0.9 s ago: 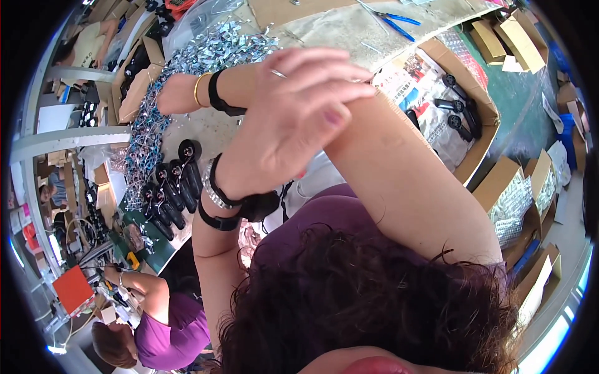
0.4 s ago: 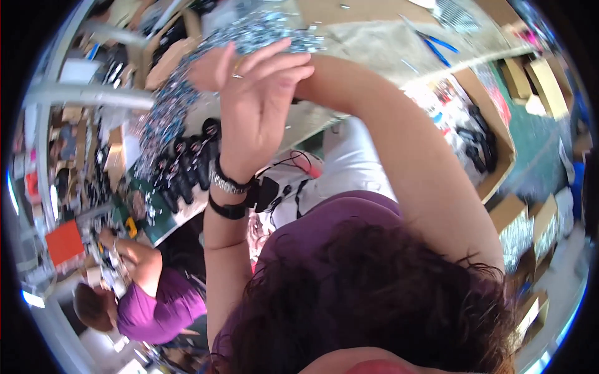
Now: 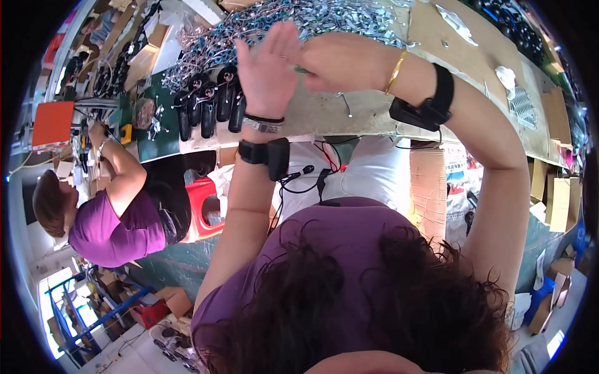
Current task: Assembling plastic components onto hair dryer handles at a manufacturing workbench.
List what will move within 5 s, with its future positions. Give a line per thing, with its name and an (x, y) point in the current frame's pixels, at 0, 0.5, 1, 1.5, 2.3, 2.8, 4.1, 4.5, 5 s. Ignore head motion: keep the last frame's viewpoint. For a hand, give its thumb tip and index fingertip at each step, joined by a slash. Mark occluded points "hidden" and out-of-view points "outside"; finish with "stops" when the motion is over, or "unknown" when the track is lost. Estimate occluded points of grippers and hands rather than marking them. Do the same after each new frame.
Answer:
small green bottle: (301, 70) (313, 70) (309, 61) (316, 48) hidden hidden (307, 84) (313, 36) (305, 1)
left hand: (236, 41)/(277, 24) (278, 72)/(313, 61) (276, 75)/(309, 58) (255, 66)/(286, 45) (489, 220)/(495, 195) (478, 131)/(478, 111) (270, 37)/(301, 19) (230, 51)/(264, 16) (495, 177)/(471, 161)
right hand: (309, 76)/(307, 63) (318, 75)/(311, 63) (311, 70)/(311, 57) (320, 59)/(320, 45) (296, 19)/(296, 15) (299, 1)/outside (330, 78)/(304, 67) (312, 46)/(311, 31) (284, 36)/(281, 31)

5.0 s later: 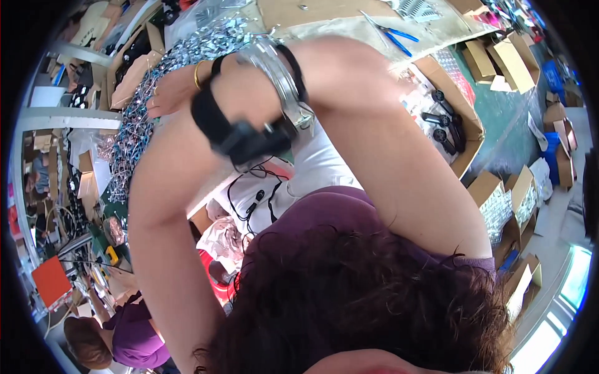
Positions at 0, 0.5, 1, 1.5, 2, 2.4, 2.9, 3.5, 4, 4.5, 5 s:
small green bottle: (157, 72) (138, 53) (136, 63) (135, 73) (171, 106) (181, 111) (194, 117) (209, 124) (210, 124) (201, 120) (195, 89)
left hand: (399, 93)/(371, 95) (328, 58)/(322, 52) (388, 62)/(343, 66) (371, 144)/(377, 104) (163, 122)/(158, 110) (174, 123)/(170, 114) (195, 121)/(199, 112) (216, 131)/(212, 119) (216, 125)/(216, 114) (206, 122)/(205, 109) (207, 92)/(210, 85)
right hand: (166, 108)/(161, 105) (148, 54)/(144, 49) (167, 77)/(162, 70) (139, 84)/(144, 79) (175, 111)/(170, 111) (209, 94)/(201, 96) (200, 79)/(193, 86) (211, 110)/(206, 112) (207, 117)/(213, 105) (204, 102)/(198, 98) (191, 79)/(195, 64)

